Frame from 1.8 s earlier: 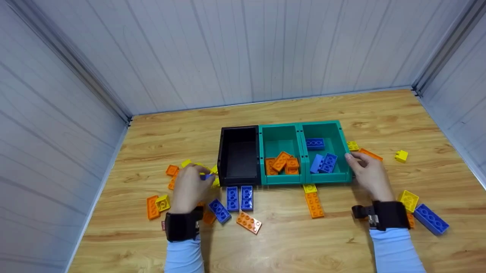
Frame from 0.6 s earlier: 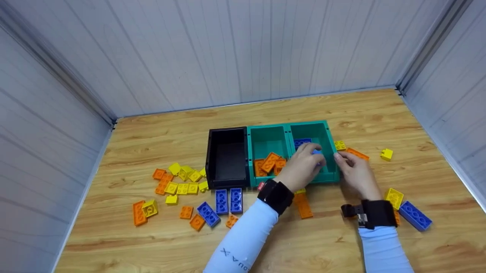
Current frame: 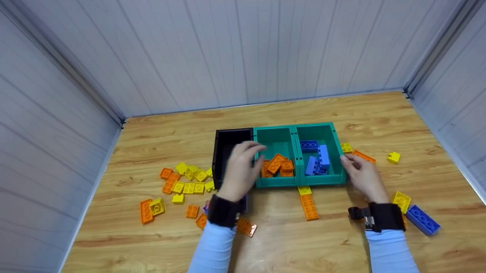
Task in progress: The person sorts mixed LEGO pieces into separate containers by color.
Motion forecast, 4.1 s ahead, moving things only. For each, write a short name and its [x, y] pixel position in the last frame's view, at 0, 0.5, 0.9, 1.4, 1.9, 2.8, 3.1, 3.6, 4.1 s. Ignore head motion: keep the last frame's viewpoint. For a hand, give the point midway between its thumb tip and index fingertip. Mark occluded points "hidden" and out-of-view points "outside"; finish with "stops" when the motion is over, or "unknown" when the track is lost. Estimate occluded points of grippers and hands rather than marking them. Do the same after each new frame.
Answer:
yellow square LEGO plate: [305, 190] [305, 190] [305, 190] [305, 190] [292, 195] [226, 173] [229, 174] [235, 175] [235, 175]
left hand: [262, 151] [213, 156] [214, 158] [213, 159] stops
right hand: [341, 154] [369, 155] [376, 166] [306, 186] [288, 197] [226, 173] [228, 170] [259, 145] [343, 152]

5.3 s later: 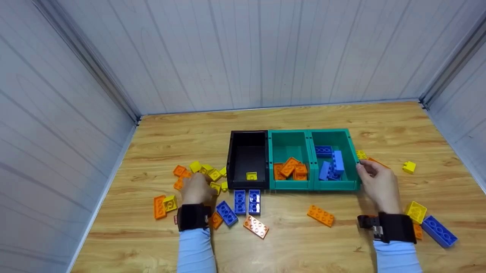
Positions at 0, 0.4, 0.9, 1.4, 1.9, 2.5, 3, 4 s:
yellow square LEGO plate: [210, 186] [210, 170] [254, 166] [260, 175] [259, 176] [259, 176] [259, 176] hidden
yellow square LEGO plate: [215, 174] [215, 174] [215, 174] [215, 174] [215, 174] [215, 174] [218, 182] [259, 175]
left hand: [212, 186] [210, 172] [250, 163] [254, 169] [222, 161] [217, 175] [215, 179] [257, 171]

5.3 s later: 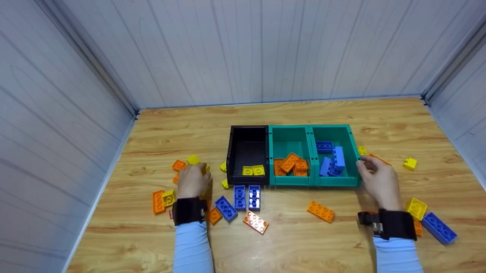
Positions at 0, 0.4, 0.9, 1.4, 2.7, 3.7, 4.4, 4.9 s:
yellow square LEGO brick: [206, 169] [210, 175] [238, 156] [249, 165] [247, 168] stops
yellow square LEGO plate: [191, 180] [191, 180] [191, 180] [191, 180] [192, 182] [256, 165] [250, 164] hidden
left hand: [206, 168] [210, 172] [239, 154] [249, 162] [192, 177] [255, 162] [252, 162] [218, 153]

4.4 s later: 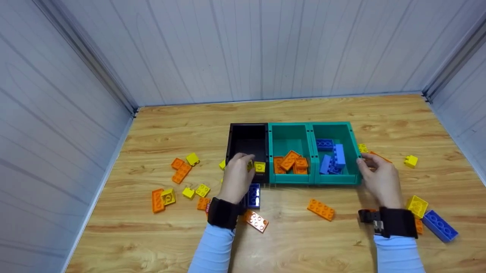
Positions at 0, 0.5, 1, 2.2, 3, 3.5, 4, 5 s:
yellow square LEGO brick: [192, 159] [192, 159] [198, 158] [257, 145] stops
small yellow LEGO brick: [222, 165] [222, 165] [222, 165] [222, 165] [222, 165] [222, 165] [223, 162] [253, 139]
left hand: [252, 160] [217, 151] [195, 156] [255, 142] [239, 122] [217, 151] [222, 160] [250, 138]

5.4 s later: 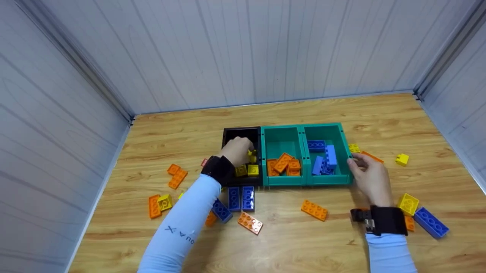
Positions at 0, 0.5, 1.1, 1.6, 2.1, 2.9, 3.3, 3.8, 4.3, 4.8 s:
small yellow LEGO brick: [220, 186] [220, 186] [220, 186] [220, 184] [202, 159] [253, 155] [243, 158] stops
left hand: [249, 152] [229, 151] [208, 183] [220, 186] [203, 162] [249, 153] [236, 147] [214, 153] [220, 155] [221, 156]
right hand: [348, 154] [348, 154] [348, 154] [348, 154] [348, 155] [348, 154] [348, 154] [351, 151] [345, 154] [308, 191]

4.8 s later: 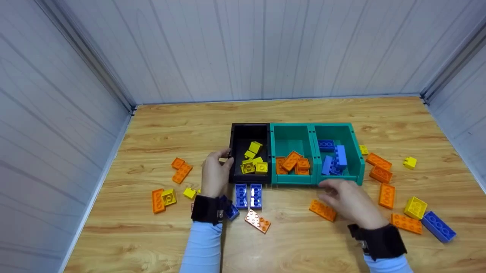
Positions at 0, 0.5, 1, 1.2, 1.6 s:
orange 2x4 LEGO plate: [323, 211] [321, 210] [303, 146] [291, 140] [284, 147]
right hand: [317, 191] [316, 208] [298, 147] [288, 141] [280, 139]

